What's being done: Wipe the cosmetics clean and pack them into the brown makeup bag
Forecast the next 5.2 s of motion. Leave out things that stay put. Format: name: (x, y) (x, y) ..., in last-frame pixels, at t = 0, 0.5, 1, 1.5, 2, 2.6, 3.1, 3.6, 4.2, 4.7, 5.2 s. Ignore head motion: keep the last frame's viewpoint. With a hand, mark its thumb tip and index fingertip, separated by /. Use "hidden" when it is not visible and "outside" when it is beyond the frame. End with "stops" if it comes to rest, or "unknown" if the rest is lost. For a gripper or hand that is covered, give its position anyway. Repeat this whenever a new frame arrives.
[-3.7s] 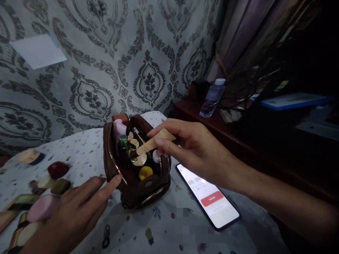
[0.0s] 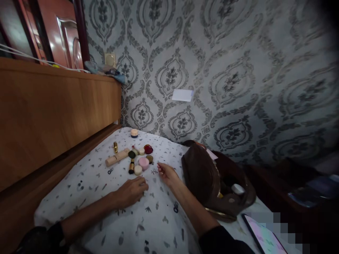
green jar with dark lid: (133, 153) (133, 153) (133, 153) (137, 160) (143, 170) (154, 187) (151, 191) (151, 188) (156, 184) (148, 190) (150, 187)
white wipe: hidden hidden hidden hidden hidden (141, 180) (141, 186) (142, 184) (150, 185) (142, 180) (144, 185)
left hand: (140, 190)/(145, 192) (129, 145)/(135, 144) (136, 151)/(138, 152) (141, 156)/(138, 151) unknown
right hand: (157, 163)/(158, 166) (151, 167)/(151, 169) (152, 167)/(151, 168) (152, 167)/(151, 169) (144, 172)/(148, 159) (148, 193)/(151, 179) (146, 197)/(153, 173) (146, 195)/(152, 183) (152, 190)/(156, 183) (147, 199)/(147, 183) (151, 191)/(151, 180)

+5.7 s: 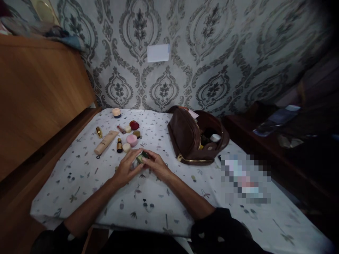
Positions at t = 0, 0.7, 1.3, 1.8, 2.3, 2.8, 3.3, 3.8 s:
white wipe: (136, 162) (137, 159) (139, 157) (132, 156) (133, 157) (133, 159) (137, 167) (133, 166)
left hand: (142, 163)/(143, 150) (142, 165)/(146, 154) (137, 159)/(143, 153) (140, 158)/(141, 151) (139, 157)/(136, 150) (136, 156)/(139, 154) (137, 156)/(140, 150) (137, 157)/(137, 156)
right hand: (143, 158)/(140, 150) (144, 153)/(144, 158) (143, 159)/(141, 155) (142, 160)/(141, 152) (141, 161)/(142, 152) (145, 156)/(142, 154) (141, 162)/(142, 153) (137, 167)/(140, 156)

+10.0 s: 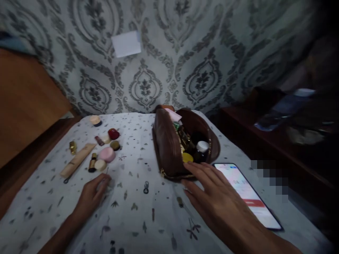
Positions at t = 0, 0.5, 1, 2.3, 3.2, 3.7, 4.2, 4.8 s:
round pink jar: (107, 154) (107, 154) (107, 154) (118, 177) (119, 173) (119, 174) (117, 178) (117, 177)
white wipe: hidden hidden hidden (90, 184) (102, 180) (94, 181) stops
left hand: (107, 179)/(109, 181) (102, 179)/(105, 181) (109, 157)/(104, 147) (90, 188)/(98, 179) (103, 182)/(110, 174) (99, 180)/(100, 173) (95, 180)/(102, 173) (95, 181)/(98, 174)
right hand: (191, 185)/(185, 186) (142, 211)/(138, 217) (107, 187)/(104, 190) (103, 194)/(107, 174) (107, 189)/(108, 170) (106, 188)/(111, 170) (105, 195)/(111, 167) (105, 192)/(107, 175)

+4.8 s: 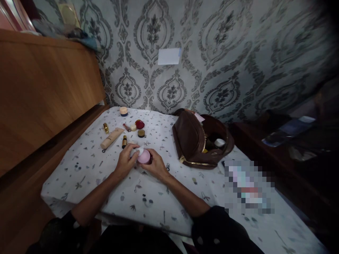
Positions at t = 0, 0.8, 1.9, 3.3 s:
white wipe: (138, 151) (142, 156) (137, 156) (136, 152)
left hand: (138, 151)/(140, 147) (143, 157)/(148, 157) (145, 161)/(143, 144) (141, 154)/(140, 142)
right hand: (140, 163)/(142, 151) (143, 159)/(145, 150) (145, 155)/(146, 150) (145, 157)/(147, 146)

